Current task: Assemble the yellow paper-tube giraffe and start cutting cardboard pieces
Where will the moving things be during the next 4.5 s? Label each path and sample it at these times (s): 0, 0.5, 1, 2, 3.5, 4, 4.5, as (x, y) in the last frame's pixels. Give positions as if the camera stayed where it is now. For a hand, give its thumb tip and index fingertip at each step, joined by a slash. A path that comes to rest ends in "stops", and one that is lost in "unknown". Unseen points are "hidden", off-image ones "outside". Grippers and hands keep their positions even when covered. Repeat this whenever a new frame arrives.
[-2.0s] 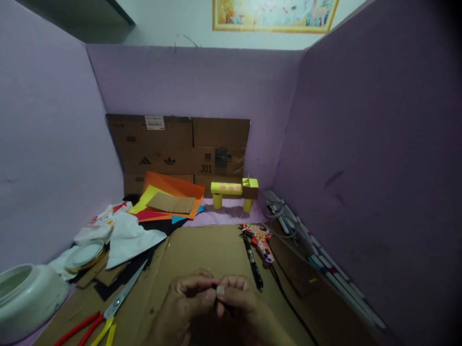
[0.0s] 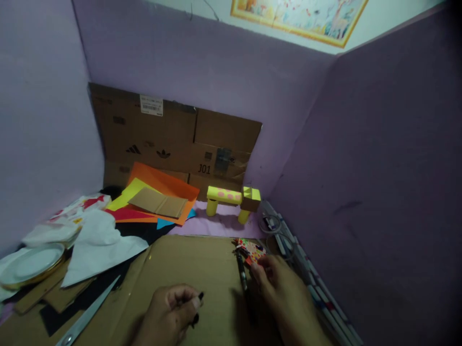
small black paper tail strip: (198, 308) (191, 273) (217, 224) (193, 187) stops
colorful patterned glue gun: (253, 253) (258, 252) (282, 222) (229, 182) hidden (224, 183) (228, 171)
left hand: (206, 295)/(198, 310) (197, 265)/(193, 274) (216, 226)/(219, 232) (190, 189)/(195, 188) stops
right hand: (252, 265)/(253, 268) (257, 261)/(255, 263) (274, 233)/(274, 229) (224, 192)/(226, 188) unknown

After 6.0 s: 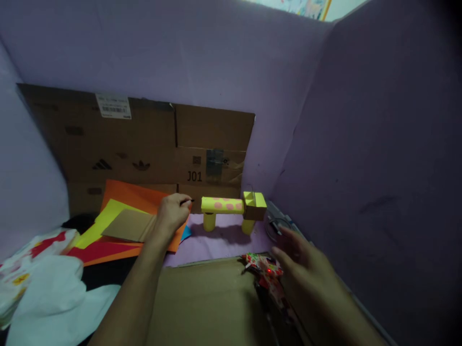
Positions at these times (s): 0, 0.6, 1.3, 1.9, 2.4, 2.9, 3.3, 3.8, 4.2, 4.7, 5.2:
small black paper tail strip: (190, 201) (200, 194) (203, 198) stops
left hand: (188, 200)/(191, 199) (198, 194)/(203, 193) (200, 197)/(205, 198) (200, 197)/(207, 198) (200, 198)/(207, 199) (199, 199)/(206, 195) (199, 199)/(206, 193) (201, 198)/(204, 199) stops
right hand: (272, 240)/(271, 223) (220, 206)/(212, 193) (218, 206)/(211, 197) (216, 206)/(210, 195) (216, 206)/(209, 196) (215, 205)/(207, 196) (215, 205)/(206, 198) (217, 205)/(211, 189) stops

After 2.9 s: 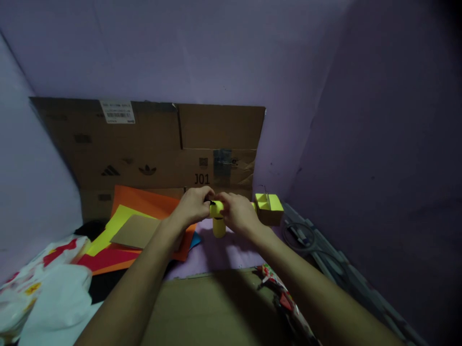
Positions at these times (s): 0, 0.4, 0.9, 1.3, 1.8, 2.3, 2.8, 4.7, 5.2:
small black paper tail strip: (212, 203) (212, 203) (213, 203) (214, 203) (213, 203) (214, 202) (204, 204) (184, 208) outside
yellow paper-tube giraffe: (243, 209) (243, 209) (243, 208) (244, 208) (245, 209) (245, 209) (243, 210) (239, 221) hidden
left hand: (207, 203)/(215, 199) (208, 204)/(215, 197) (210, 202)/(213, 204) (210, 201)/(212, 204) (209, 202)/(212, 204) (210, 200)/(213, 201) (189, 194)/(191, 191) unknown
right hand: (225, 210)/(216, 201) (224, 210)/(215, 202) (227, 210)/(220, 193) (227, 212)/(219, 192) (228, 212)/(219, 191) (228, 212)/(219, 192) (226, 211)/(216, 199) (273, 249)/(273, 221) outside

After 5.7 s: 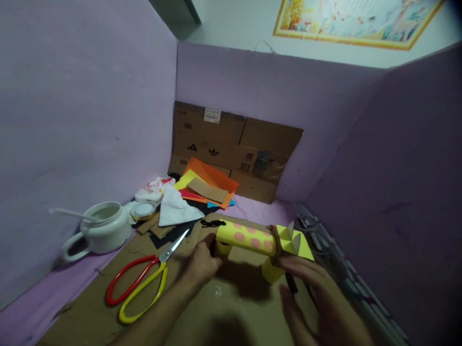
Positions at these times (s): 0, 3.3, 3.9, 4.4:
red and yellow handled scissors: (163, 258) hidden (176, 298) (189, 285)
right hand: (289, 289)/(287, 270) (237, 230)/(231, 206) (216, 227)/(203, 207) (215, 222)/(209, 206)

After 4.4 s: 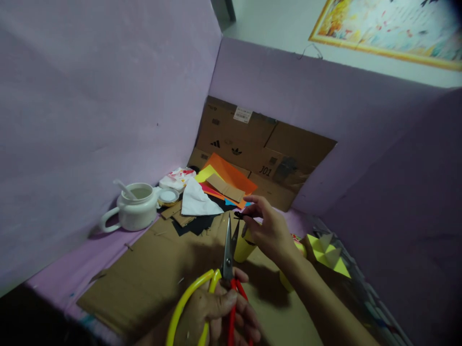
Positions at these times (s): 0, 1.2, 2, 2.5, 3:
red and yellow handled scissors: (227, 273) (232, 255) (235, 249) (230, 245) (176, 242)
left hand: (235, 291)/(253, 288) (243, 261)/(252, 257) (252, 261)/(258, 251) (246, 254)/(245, 252) (172, 255)/(176, 240)
right hand: (247, 218)/(243, 202) (247, 222)/(242, 200) (247, 224)/(240, 193) (246, 225)/(243, 192) (419, 286)/(449, 273)

